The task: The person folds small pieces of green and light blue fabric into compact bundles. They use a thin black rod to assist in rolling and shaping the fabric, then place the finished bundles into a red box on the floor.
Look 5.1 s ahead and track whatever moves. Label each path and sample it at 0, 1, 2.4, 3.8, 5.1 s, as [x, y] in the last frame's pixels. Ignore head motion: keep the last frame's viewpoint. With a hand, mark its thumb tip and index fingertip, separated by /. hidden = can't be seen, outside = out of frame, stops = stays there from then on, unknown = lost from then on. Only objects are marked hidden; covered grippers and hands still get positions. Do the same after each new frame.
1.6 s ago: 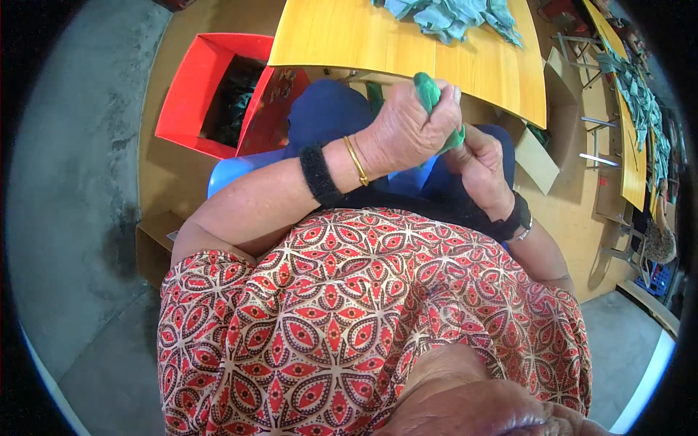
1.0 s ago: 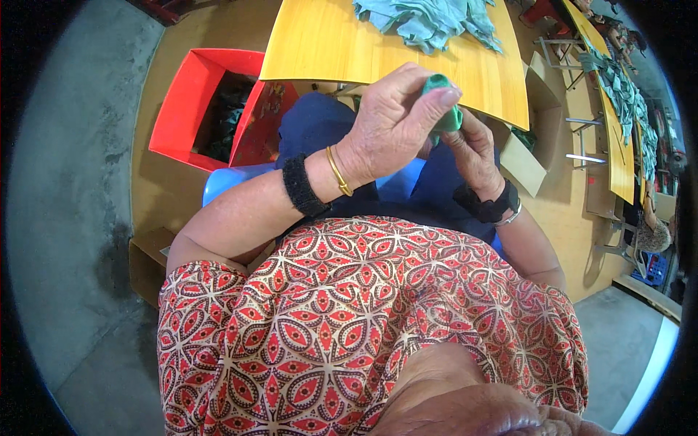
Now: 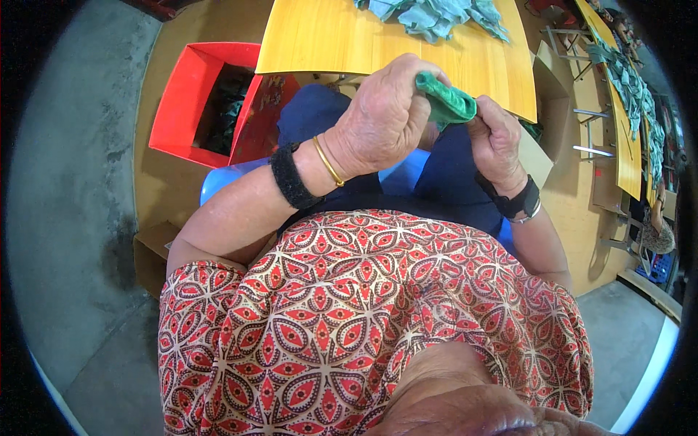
green fabric sleeve: [446, 101] [440, 104] [453, 111] [429, 87] [441, 111]
left hand: [424, 91]/[439, 81] [423, 92]/[436, 85] [453, 113]/[455, 105] [439, 82]/[426, 61] [453, 101]/[458, 111]
right hand: [465, 112]/[466, 110] [457, 130]/[436, 136] [459, 141]/[438, 127] [446, 125]/[441, 121] [441, 141]/[428, 145]

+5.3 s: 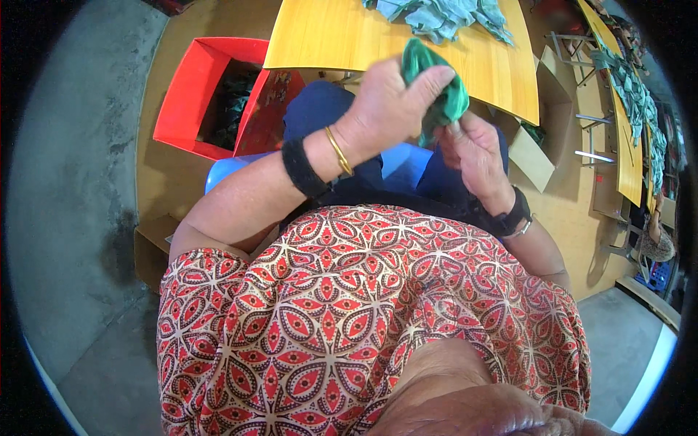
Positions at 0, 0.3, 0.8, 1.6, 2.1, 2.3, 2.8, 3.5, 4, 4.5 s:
green fabric sleeve: [436, 87] [382, 41] [455, 132] [451, 124] [451, 124] [450, 126] [448, 122] [445, 128] [463, 111] [447, 95]
thin black rod: hidden [468, 113] [491, 104] [518, 114] [515, 113] [512, 115] [504, 108] [495, 106] [517, 90] [504, 93]
left hand: [448, 77]/[442, 85] [404, 37]/[394, 32] [459, 117]/[461, 75] [450, 108]/[454, 97] [455, 109]/[458, 93] [456, 110]/[458, 95] [448, 104]/[450, 93] [447, 104]/[440, 105] [470, 138]/[476, 124] [447, 93]/[460, 100]
right hand: [453, 119]/[439, 134] [487, 114]/[485, 110] [467, 114]/[465, 95] [475, 120]/[476, 109] [474, 126]/[472, 114] [471, 128]/[469, 116] [471, 123]/[466, 111] [470, 133]/[453, 117] [495, 79]/[490, 74] [502, 34]/[505, 43]

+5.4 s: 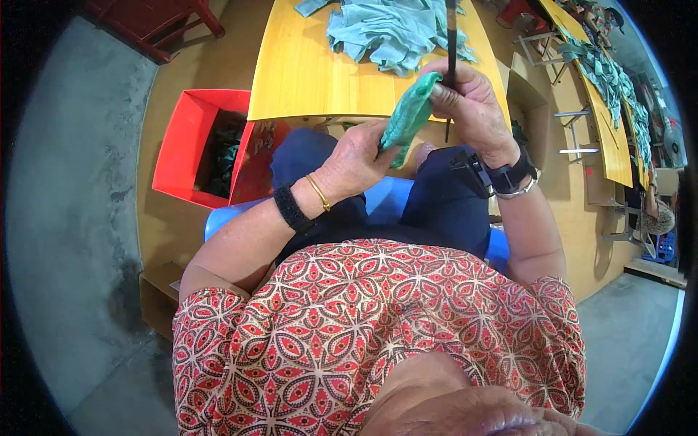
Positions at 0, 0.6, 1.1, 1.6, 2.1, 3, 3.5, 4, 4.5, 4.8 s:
green fabric sleeve: [408, 116] [410, 116] [214, 78] hidden hidden hidden hidden hidden hidden hidden
thin black rod: [452, 63] [447, 58] [368, 21] hidden hidden [442, 108] [436, 121] [462, 115] [436, 128] [434, 122]
light blue and green fabric sleeve: hidden hidden hidden hidden hidden [402, 129] [407, 139] [407, 133] [410, 144] [411, 146]
left hand: [397, 150]/[402, 135] [396, 185]/[399, 173] [404, 209]/[398, 198] [407, 209]/[406, 194] [409, 199]/[408, 186] [400, 131]/[404, 118] [405, 144]/[396, 112] [403, 137]/[408, 124] [407, 145]/[404, 139] [407, 145]/[407, 151]
right hand: [429, 86]/[419, 71] [431, 73]/[425, 66] outside [409, 38]/[409, 24] [430, 4]/[435, 7] [422, 127]/[422, 134] [419, 140]/[418, 142] [437, 119]/[432, 118] [415, 152]/[415, 156] [414, 150]/[421, 155]

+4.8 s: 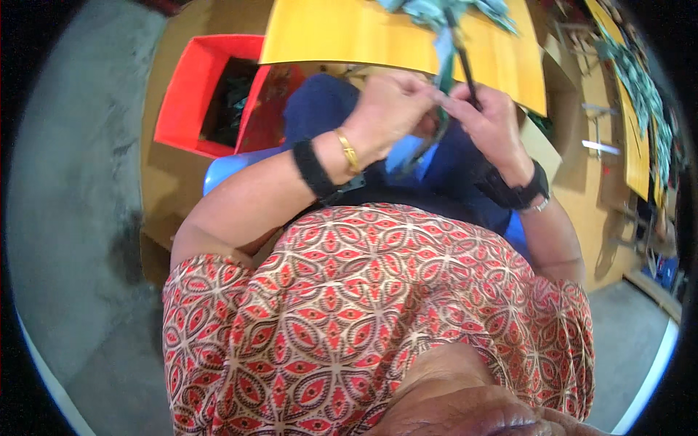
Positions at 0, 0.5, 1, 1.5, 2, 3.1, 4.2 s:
thin black rod: [468, 76] [491, 68] [470, 76] [486, 84] [469, 80] [455, 79] [445, 79]
light blue and green fabric sleeve: [443, 96] [439, 77] [445, 89] [451, 101] [449, 89] [433, 128] [437, 90]
left hand: [439, 94]/[438, 100] [435, 90]/[429, 92] [445, 93]/[443, 98] [444, 93]/[445, 103] [440, 98]/[438, 97] [453, 103]/[448, 108] [434, 92]/[438, 88]
right hand: [446, 100]/[452, 107] [463, 89]/[461, 89] [453, 97]/[454, 100] [469, 95]/[465, 96] [456, 100]/[461, 103] [448, 106]/[447, 108] [450, 105]/[457, 103]

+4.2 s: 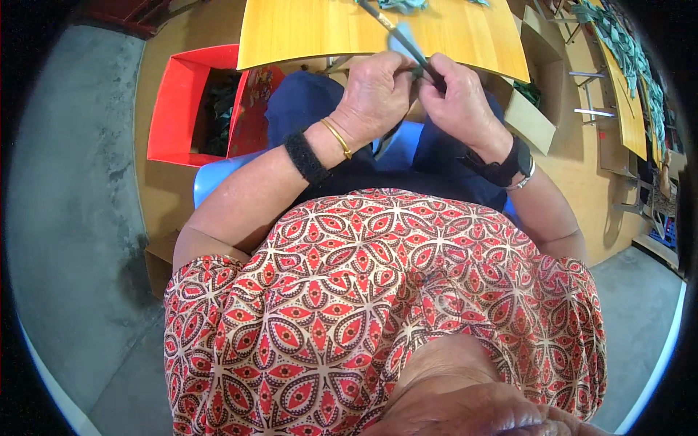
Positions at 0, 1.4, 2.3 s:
thin black rod: [417, 54] [431, 58] [408, 60]
light blue and green fabric sleeve: [410, 68] [408, 95] [400, 75]
left hand: [408, 70]/[412, 65] [400, 83]/[393, 85] [391, 74]/[389, 65]
right hand: [427, 81]/[434, 78] [419, 93]/[416, 89] [412, 88]/[411, 80]

